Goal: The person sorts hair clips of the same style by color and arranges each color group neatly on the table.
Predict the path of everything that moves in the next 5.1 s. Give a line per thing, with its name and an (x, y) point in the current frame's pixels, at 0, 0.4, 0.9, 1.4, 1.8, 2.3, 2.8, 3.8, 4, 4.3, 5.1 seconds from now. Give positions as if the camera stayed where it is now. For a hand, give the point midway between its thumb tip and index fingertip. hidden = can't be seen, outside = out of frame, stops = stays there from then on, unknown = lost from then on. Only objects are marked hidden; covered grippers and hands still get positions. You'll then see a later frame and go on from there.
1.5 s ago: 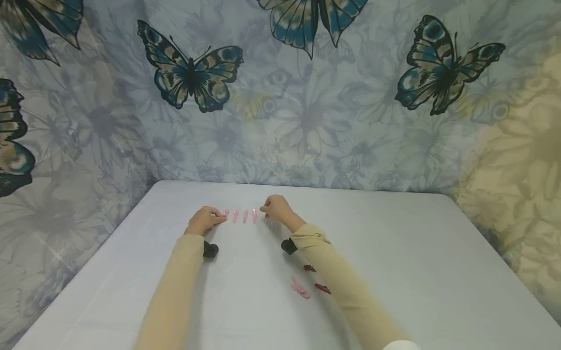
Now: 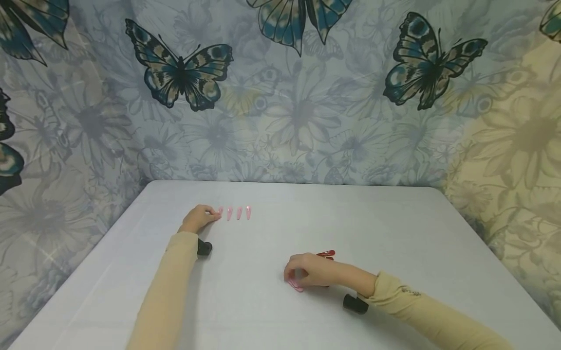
pink snap hair clip: (295, 281) (293, 278) (294, 275) (297, 274) (295, 264) (279, 240) (268, 219) (259, 212) stops
right hand: (298, 285) (297, 283) (297, 280) (295, 272) (296, 262) (283, 235) (274, 216) (266, 209) (266, 209) (265, 210) (267, 205)

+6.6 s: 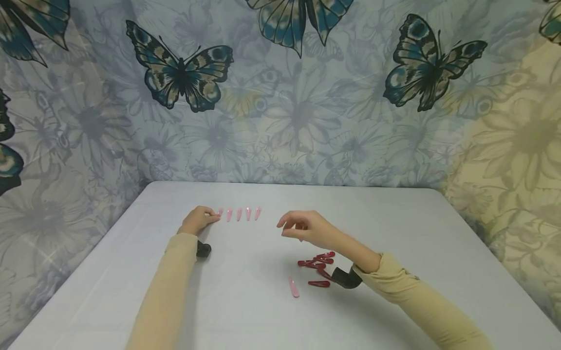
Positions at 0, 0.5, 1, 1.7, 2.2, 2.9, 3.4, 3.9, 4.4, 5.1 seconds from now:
pink snap hair clip: (294, 288) (294, 288) (293, 288) (288, 285) (296, 275) (295, 274) (285, 248) (274, 219) (267, 212) (266, 214)
right hand: (288, 233) (300, 283) (297, 294) (295, 289) (299, 271) (299, 265) (290, 241) (282, 216) (276, 207) (275, 211)

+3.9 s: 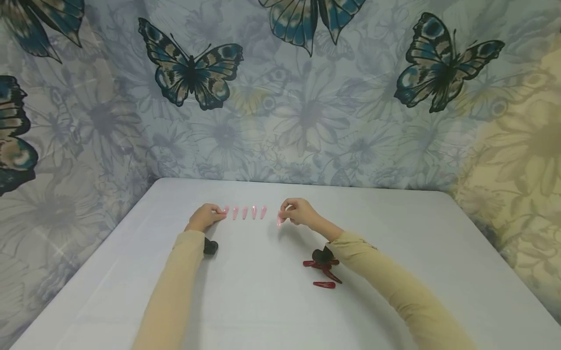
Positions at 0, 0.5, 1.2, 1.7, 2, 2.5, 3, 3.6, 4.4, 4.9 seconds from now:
left hand: (230, 219) (230, 218) (230, 219) (229, 218) (230, 219) (231, 216) (240, 207) (302, 257) (313, 263) (314, 268)
right hand: (288, 216) (283, 206) (281, 210) (283, 209) (286, 203) (330, 218) (353, 247) (340, 253) (336, 268) (335, 273)

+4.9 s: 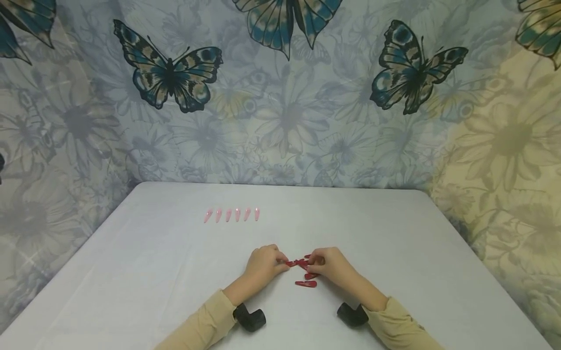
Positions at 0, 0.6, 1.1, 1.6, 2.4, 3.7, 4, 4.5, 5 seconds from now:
dark red snap hair clip: (295, 263) (296, 264) (296, 264) (295, 265) (294, 267) (273, 273) (274, 274) (258, 261) (217, 252)
left hand: (296, 267) (297, 265) (298, 267) (297, 265) (295, 268) (282, 265) (284, 267) (271, 257) (229, 248)

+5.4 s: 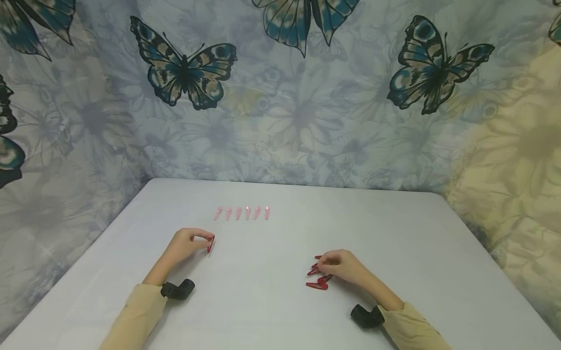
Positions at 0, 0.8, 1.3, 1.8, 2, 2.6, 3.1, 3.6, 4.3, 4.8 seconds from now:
dark red snap hair clip: (210, 244) (210, 235) stops
dark red snap hair clip: (313, 270) (314, 273) (315, 273) (316, 272) (322, 267) (329, 257) (315, 247) (288, 232) (254, 233) (226, 232)
right hand: (325, 270) (329, 273) (329, 273) (328, 271) (333, 267) (334, 253) (321, 245) (294, 229) (262, 231) (237, 231)

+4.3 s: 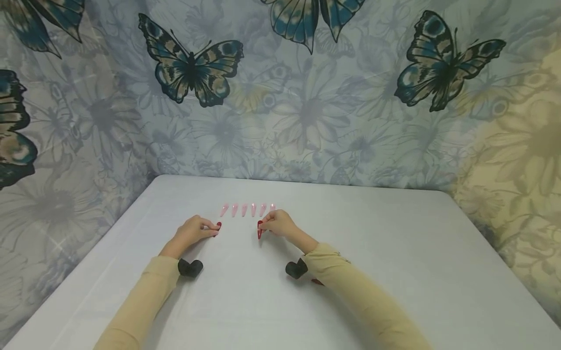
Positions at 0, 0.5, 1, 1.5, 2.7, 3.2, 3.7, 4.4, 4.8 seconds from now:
dark red snap hair clip: (259, 229) (232, 229) stops
right hand: (268, 228) (243, 228) (239, 227) (238, 226) (239, 230) (238, 232) (246, 224) (337, 237) (343, 263)

